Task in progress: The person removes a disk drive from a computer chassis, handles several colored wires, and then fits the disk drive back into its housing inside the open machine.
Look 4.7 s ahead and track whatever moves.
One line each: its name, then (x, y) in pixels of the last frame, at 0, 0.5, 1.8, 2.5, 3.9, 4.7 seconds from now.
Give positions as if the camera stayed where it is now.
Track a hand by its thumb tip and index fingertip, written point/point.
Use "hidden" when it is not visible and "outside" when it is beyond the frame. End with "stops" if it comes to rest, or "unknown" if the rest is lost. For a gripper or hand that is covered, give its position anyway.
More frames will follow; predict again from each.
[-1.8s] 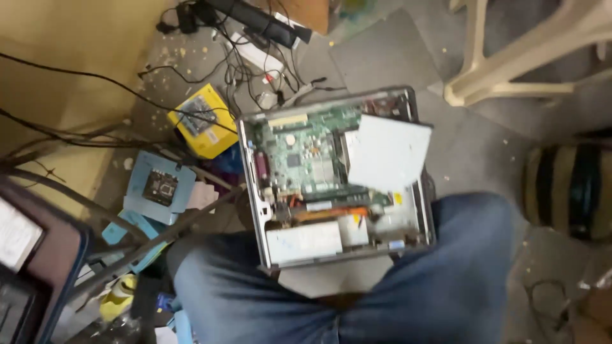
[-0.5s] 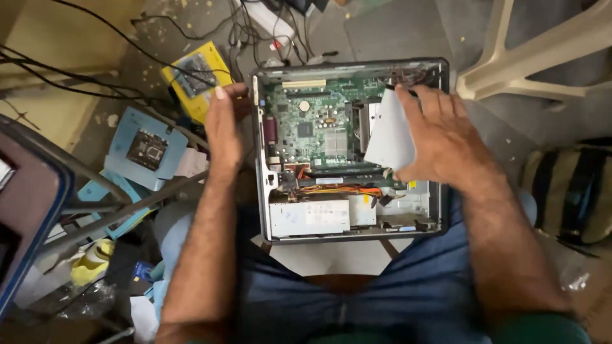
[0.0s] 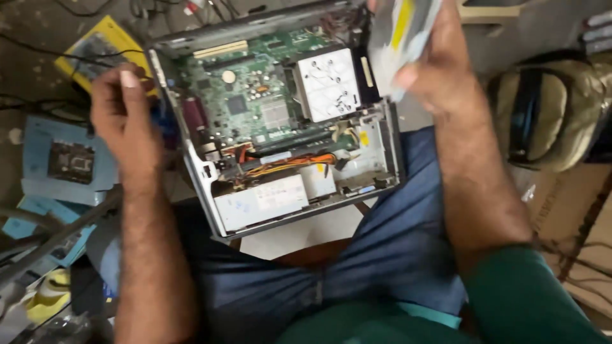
slim silver optical disk drive: (402, 40) (433, 24) (20, 113) (35, 120) (1, 102) (27, 83)
open desktop computer chassis: (279, 119) (279, 119) (293, 104) (282, 108) (269, 82) (269, 87)
left hand: (130, 79)/(136, 76) (208, 112)/(177, 91) (22, 144)/(46, 120) (22, 143)/(37, 116) outside/(4, 96) outside/(17, 65)
right hand: (398, 84)/outside (450, 4)/(416, 2) (332, 12)/outside (352, 91)/(384, 49) (381, 12)/outside (336, 40)/outside

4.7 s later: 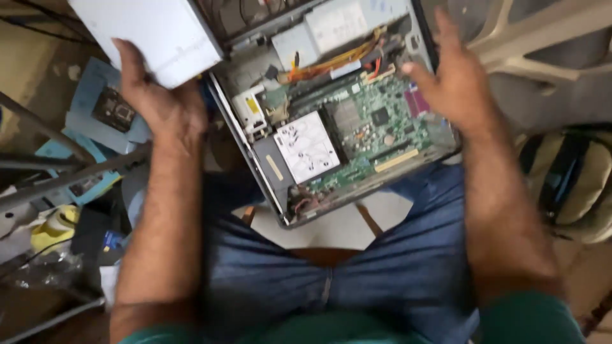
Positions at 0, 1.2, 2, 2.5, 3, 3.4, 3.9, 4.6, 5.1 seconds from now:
slim silver optical disk drive: (148, 33) (208, 53) (218, 51) (297, 138) (289, 170) (288, 70) (276, 70) (281, 72) (286, 75)
open desktop computer chassis: (330, 96) (342, 114) (338, 122) (325, 116) stops
left hand: (114, 47)/(138, 17) (175, 59)/(202, 34) (174, 48)/(202, 26) (281, 136)/(281, 127) (275, 106)/(279, 111) (205, 52)/(207, 48) (228, 62)/(229, 56) (239, 67)/(234, 53) (223, 58)/(236, 64)
right hand: (406, 71)/(443, 13) (417, 106)/(444, 54) (399, 123)/(453, 49) (340, 138)/(367, 53) (325, 153)/(307, 111) (321, 102)/(334, 48) (311, 105)/(324, 48) (315, 104)/(321, 49) (320, 103)/(329, 65)

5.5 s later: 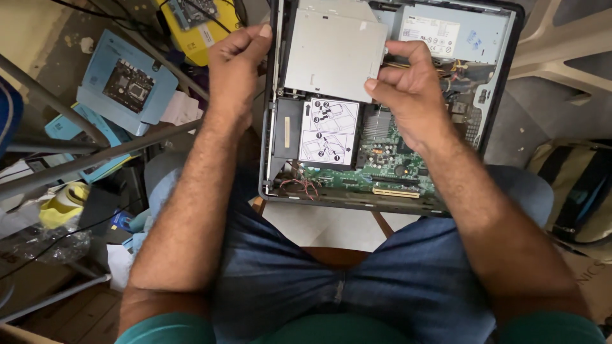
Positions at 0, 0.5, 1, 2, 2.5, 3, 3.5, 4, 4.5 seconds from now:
slim silver optical disk drive: (335, 51) (335, 57) (336, 56) (327, 56) (327, 56) (326, 58) stops
left hand: (266, 32)/(274, 31) (271, 39)/(274, 29) (277, 44)/(275, 28) (282, 47)/(278, 32) (286, 51)/(279, 40) (285, 49)/(277, 45) (284, 49)/(278, 47) (288, 51)/(286, 42) (283, 48)/(276, 50)
right hand: (371, 83)/(386, 46) (373, 86)/(388, 47) (371, 83)/(387, 46) (360, 85)/(374, 48) (361, 80)/(377, 45) (360, 82)/(377, 47) (360, 78)/(374, 42) (358, 81)/(376, 52) (362, 81)/(377, 42)

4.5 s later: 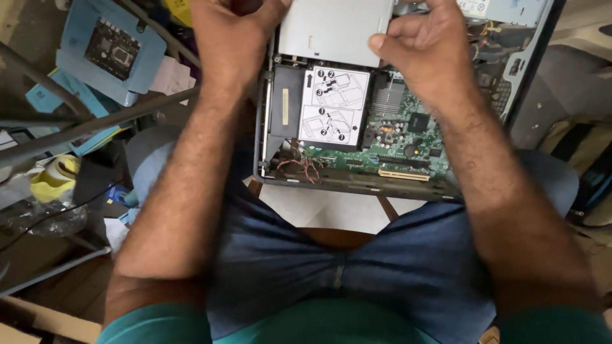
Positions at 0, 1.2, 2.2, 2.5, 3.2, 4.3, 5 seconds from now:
slim silver optical disk drive: (336, 15) (332, 13) (332, 14) (330, 12) (338, 15) (348, 15) (345, 11)
left hand: outside outside outside outside (291, 53)/outside (301, 76)/outside outside
right hand: (376, 39)/outside (374, 46)/outside (373, 42)/outside (368, 41)/outside (374, 43)/outside (398, 32)/outside (405, 20)/(399, 15)

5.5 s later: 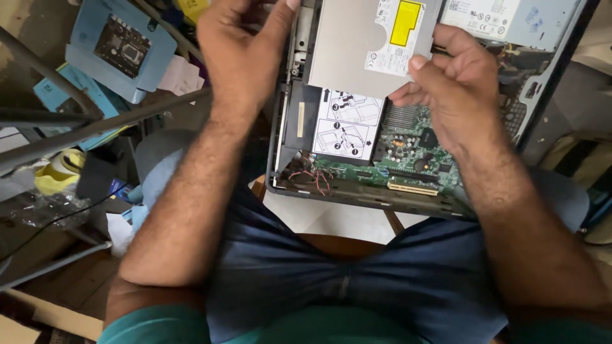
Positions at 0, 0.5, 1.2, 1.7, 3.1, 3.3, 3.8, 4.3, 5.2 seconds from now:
slim silver optical disk drive: (373, 40) (363, 27) (352, 32) (353, 33) (352, 34) (353, 34) (355, 34) (360, 36) (355, 32)
left hand: outside/(285, 2) (301, 2)/(293, 6) (300, 2)/(299, 6) (303, 5)/(298, 10) (310, 18)/(300, 0) (313, 21)/outside (309, 17)/(300, 0) (304, 14)/(303, 8) (263, 4)/(281, 7)
right hand: (414, 59)/(410, 27) (409, 43)/(418, 8) (396, 45)/(403, 7) (393, 48)/(396, 27) (383, 63)/(405, 4) (377, 73)/(404, 1) (380, 71)/(398, 6) (398, 49)/(400, 22) (390, 50)/(393, 22)

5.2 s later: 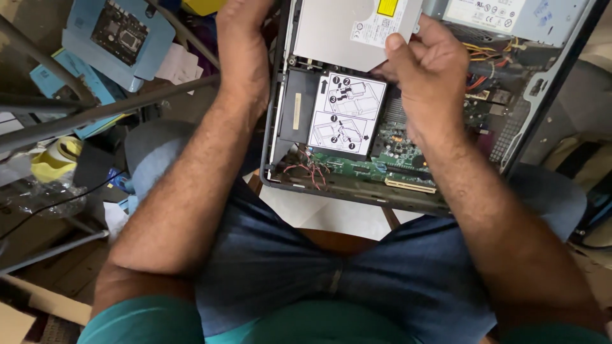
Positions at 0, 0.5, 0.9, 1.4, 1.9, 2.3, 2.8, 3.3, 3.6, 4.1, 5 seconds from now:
slim silver optical disk drive: (356, 19) (352, 21) (353, 21) (365, 22) (376, 30) (360, 6) (350, 20) (349, 8) outside outside (281, 6)
left hand: outside outside outside/(290, 1) outside outside (329, 18)/(318, 6) (317, 4)/(313, 2) (307, 4)/outside outside outside outside
right hand: (390, 37)/(393, 10) (387, 37)/(385, 12) (389, 36)/(385, 14) (407, 35)/(403, 14) (425, 46)/(416, 23) (454, 24)/(438, 17) (409, 42)/(413, 20) (400, 55)/(406, 32) (417, 51)/(425, 27) (416, 50)/(422, 25) (407, 55)/(414, 29)

